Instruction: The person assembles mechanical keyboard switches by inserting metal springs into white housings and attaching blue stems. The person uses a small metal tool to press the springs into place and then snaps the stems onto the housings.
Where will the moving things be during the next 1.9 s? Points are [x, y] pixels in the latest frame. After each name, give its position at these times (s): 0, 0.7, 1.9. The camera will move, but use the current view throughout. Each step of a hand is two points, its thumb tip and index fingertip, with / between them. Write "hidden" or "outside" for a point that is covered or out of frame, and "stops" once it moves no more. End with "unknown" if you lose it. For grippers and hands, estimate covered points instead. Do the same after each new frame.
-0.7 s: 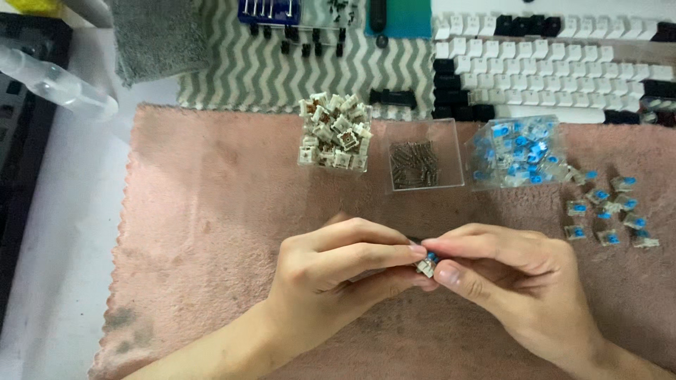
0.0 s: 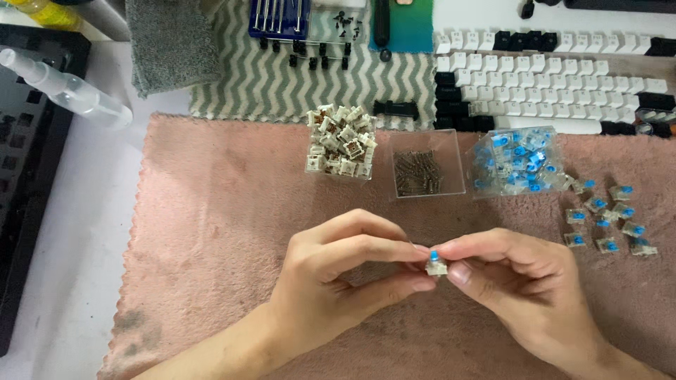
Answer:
white keyboard switch with blue stem: [436, 265] [439, 282] [428, 261]
left hand: [429, 287]/[425, 255] [431, 293]/[433, 278] [425, 273]/[419, 257]
right hand: [455, 274]/[440, 257] [455, 290]/[450, 270] [462, 274]/[449, 253]

